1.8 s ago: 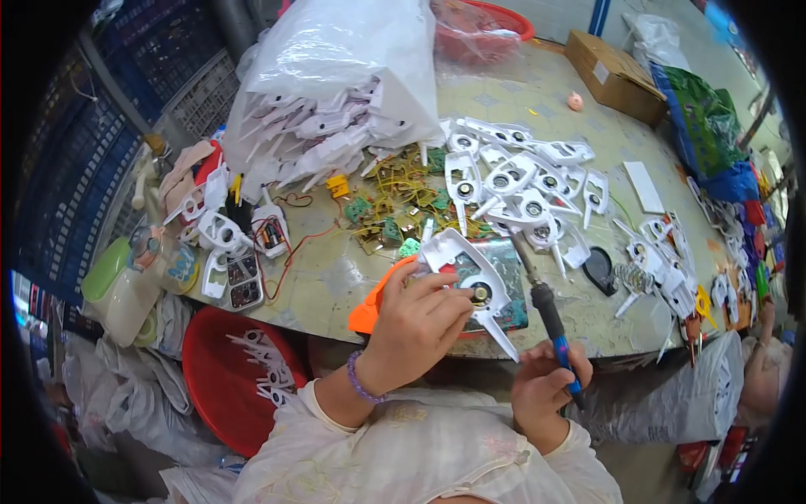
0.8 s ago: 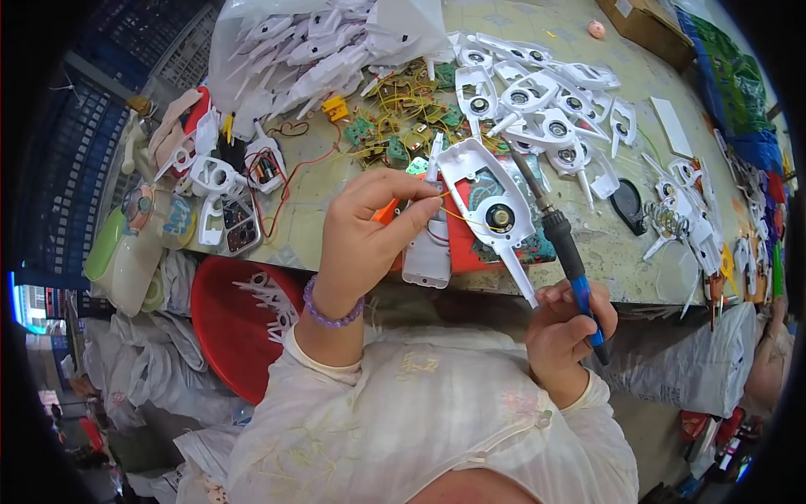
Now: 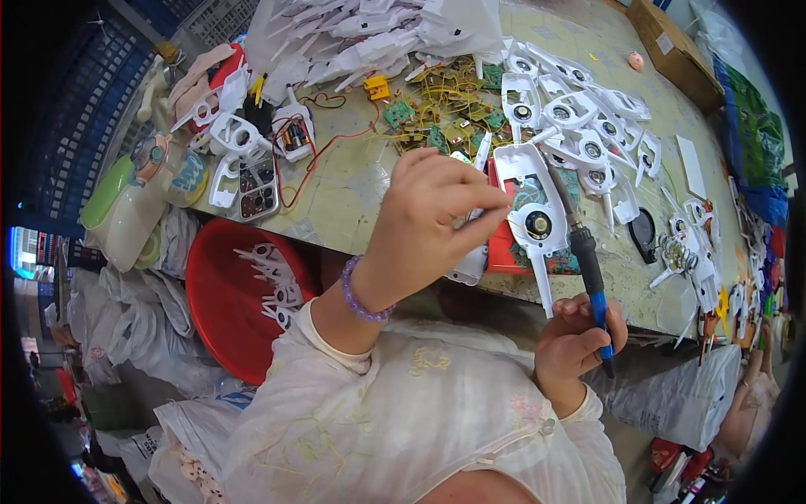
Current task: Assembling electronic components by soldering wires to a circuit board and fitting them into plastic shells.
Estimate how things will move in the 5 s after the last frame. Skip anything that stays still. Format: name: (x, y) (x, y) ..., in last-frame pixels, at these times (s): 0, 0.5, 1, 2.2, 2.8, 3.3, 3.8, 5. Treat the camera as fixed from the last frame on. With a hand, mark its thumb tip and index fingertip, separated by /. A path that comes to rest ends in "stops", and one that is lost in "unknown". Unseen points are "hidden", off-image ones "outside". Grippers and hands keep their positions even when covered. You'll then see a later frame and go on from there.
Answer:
blue and black soldering iron: (587, 262) (639, 279) (649, 304) (637, 290) (658, 302) (717, 323) (686, 264) (686, 264)
white front shell with speaker: (531, 209) (538, 210) (540, 208) (540, 205) (543, 207) (536, 212) (535, 213) (472, 223)
left hand: (493, 213)/(498, 202) (526, 241)/(528, 236) (530, 238)/(528, 238) (527, 240)/(526, 243) (535, 240)/(530, 241) (525, 237)/(525, 233) (437, 207)/(451, 191) (429, 238)/(444, 232)
right hand: (599, 351)/(609, 311) (655, 363)/(664, 322) (685, 374)/(677, 334) (682, 357)/(666, 323) (707, 347)/(688, 329) (741, 350)/(733, 345) (636, 294)/(653, 287) (468, 135)/(478, 137)

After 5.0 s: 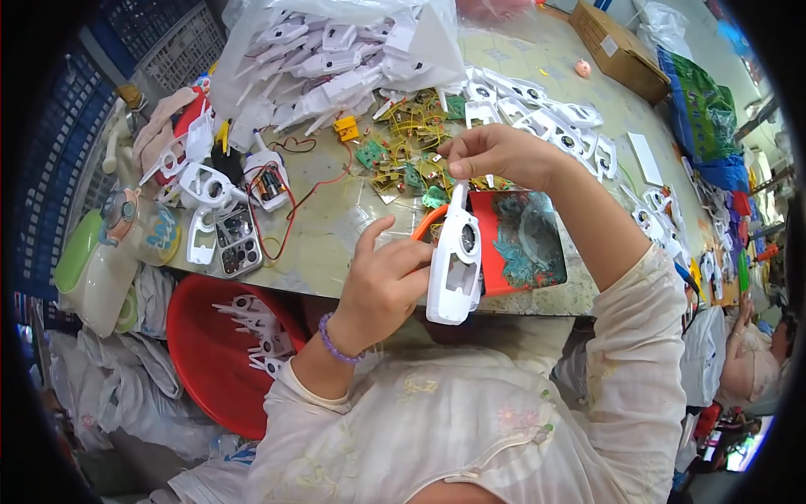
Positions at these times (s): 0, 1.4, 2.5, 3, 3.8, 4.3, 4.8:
white front shell with speaker: (458, 255) (400, 296) (273, 368) hidden hidden hidden hidden
white plastic back shell: (474, 275) (402, 327) (273, 375) hidden hidden hidden hidden
white plastic back shell: hidden hidden (324, 95) (329, 95) (374, 188) (424, 317) (420, 263)
left hand: (422, 275)/(435, 268) (412, 335)/(412, 266) (213, 331)/(205, 352) (288, 124)/(282, 109) (312, 162)/(317, 159) (397, 254)/(423, 250) (401, 195)/(416, 188)
right hand: (446, 172)/(453, 172) (401, 252)/(390, 225) unknown

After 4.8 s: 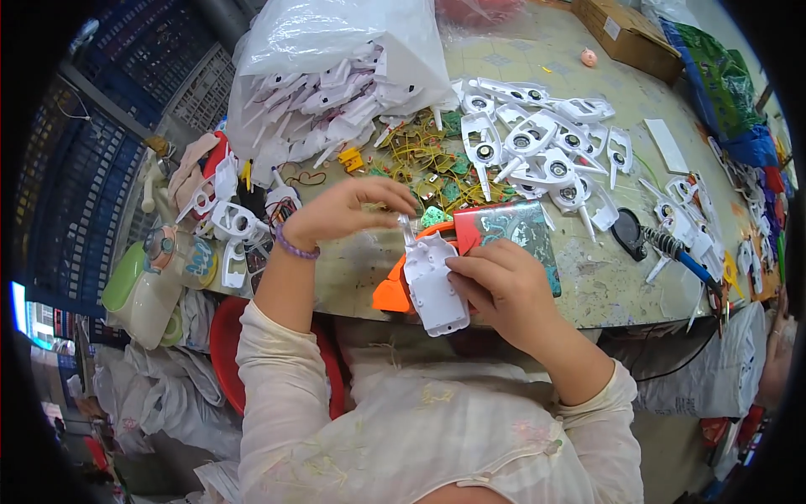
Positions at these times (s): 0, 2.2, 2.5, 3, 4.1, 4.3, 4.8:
small circuit board with yellow wires: hidden (505, 230) (497, 250) (498, 256) (493, 257) (493, 260) (494, 254)
left hand: (395, 219)/(409, 211) (491, 292)/(503, 274) (463, 253)/(480, 239) (456, 258)/(444, 236) (470, 284)/(466, 272) (470, 289)/(467, 277) (472, 289)/(469, 280)
right hand: (457, 285)/(454, 266) (524, 237)/(530, 178) (512, 255)/(507, 230) (510, 259)/(506, 234) (487, 285)/(493, 271) (487, 290)/(491, 277) (496, 297)/(492, 273)

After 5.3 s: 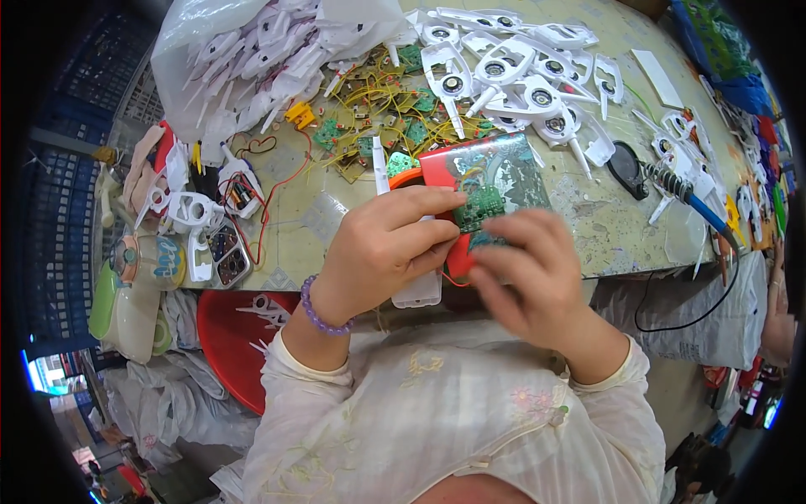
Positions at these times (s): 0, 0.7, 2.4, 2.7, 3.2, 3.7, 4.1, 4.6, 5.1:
blue and black soldering iron: (683, 190) (683, 190) (740, 273) (614, 302) (583, 287) (579, 286) (584, 285) (580, 284) (595, 281)
small circuit board with yellow wires: (479, 209) (465, 201) (463, 210) stops
right hand: (479, 270)/(482, 250) (489, 210)/(472, 186) (769, 305)/(768, 293) (699, 360)/(673, 328) (668, 345)/(641, 306) (668, 338)/(636, 311) (675, 329)/(641, 305) (675, 329)/(640, 304) (686, 330)/(650, 303)

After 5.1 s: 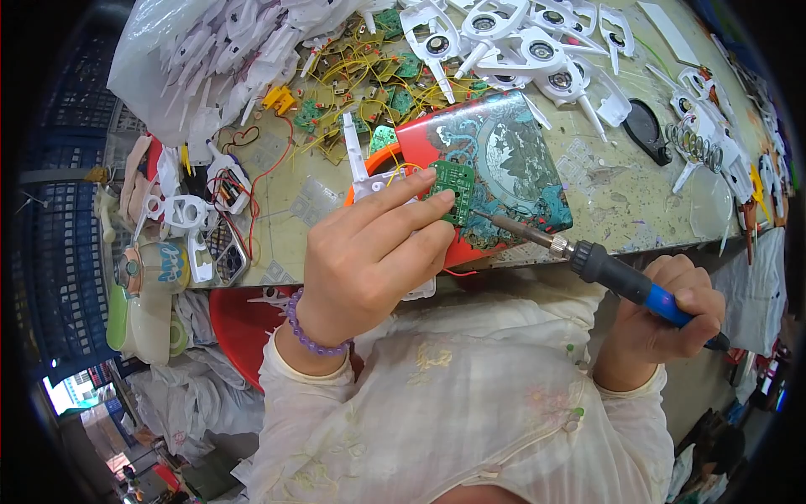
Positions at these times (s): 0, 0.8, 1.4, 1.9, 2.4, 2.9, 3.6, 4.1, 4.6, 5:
blue and black soldering iron: (612, 273) (645, 263) (631, 269) (608, 264) (602, 261) (599, 262) (613, 269) (768, 264) (712, 164) (716, 165)
left hand: (435, 235)/(438, 228) (443, 282)/(451, 274) (445, 231)/(445, 223) (439, 235)/(443, 225) stops
right hand: (713, 336)/(676, 298) (728, 320)/(697, 289) (720, 326)/(689, 288) (713, 310)/(673, 278) (710, 308)/(669, 275) (707, 308)/(665, 280) (704, 326)/(669, 292) unknown

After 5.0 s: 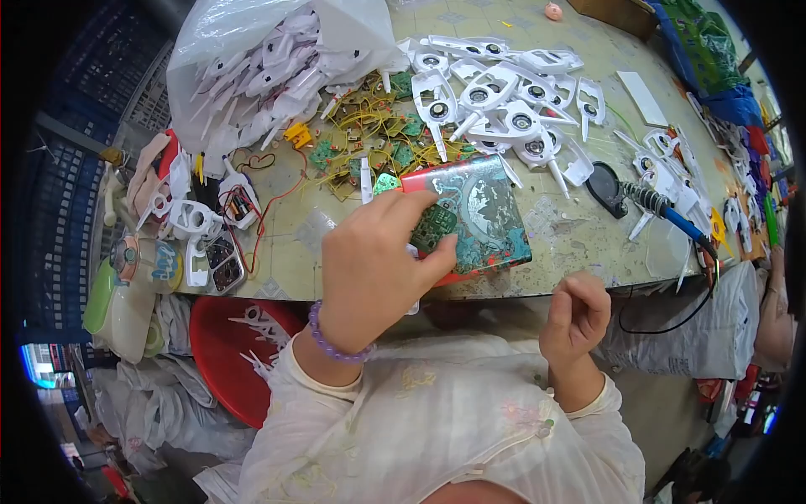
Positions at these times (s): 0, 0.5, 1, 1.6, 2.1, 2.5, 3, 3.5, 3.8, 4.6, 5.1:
small circuit board with yellow wires: (433, 228) (394, 286) (363, 260) (395, 286) (382, 280) (366, 264) (358, 269) (366, 272) (371, 274) hidden hidden
white front shell with speaker: (535, 94) (535, 94) (535, 94) (535, 94) (535, 94) (542, 94) (497, 187) (475, 245) (478, 237) (468, 210) (462, 204)
left hand: (441, 243)/(430, 201) (380, 305)/(391, 262) (373, 282)/(335, 215) (401, 259)/(407, 240) (389, 267)/(395, 251) (360, 236)/(359, 225) (349, 239)/(349, 226) (415, 253)/(418, 244) (381, 226)/(382, 213) (450, 239)/(457, 228) (444, 235)/(454, 225)
right hand: (556, 291)/(570, 280) (433, 249)/(428, 189) (427, 239)/(413, 224) (416, 275)/(387, 252) (425, 254)/(407, 235) (561, 121)/(556, 119) (555, 139)/(552, 126) (508, 192)/(502, 172) (477, 295)/(482, 249) (489, 188)/(471, 181) (487, 212)/(489, 174)

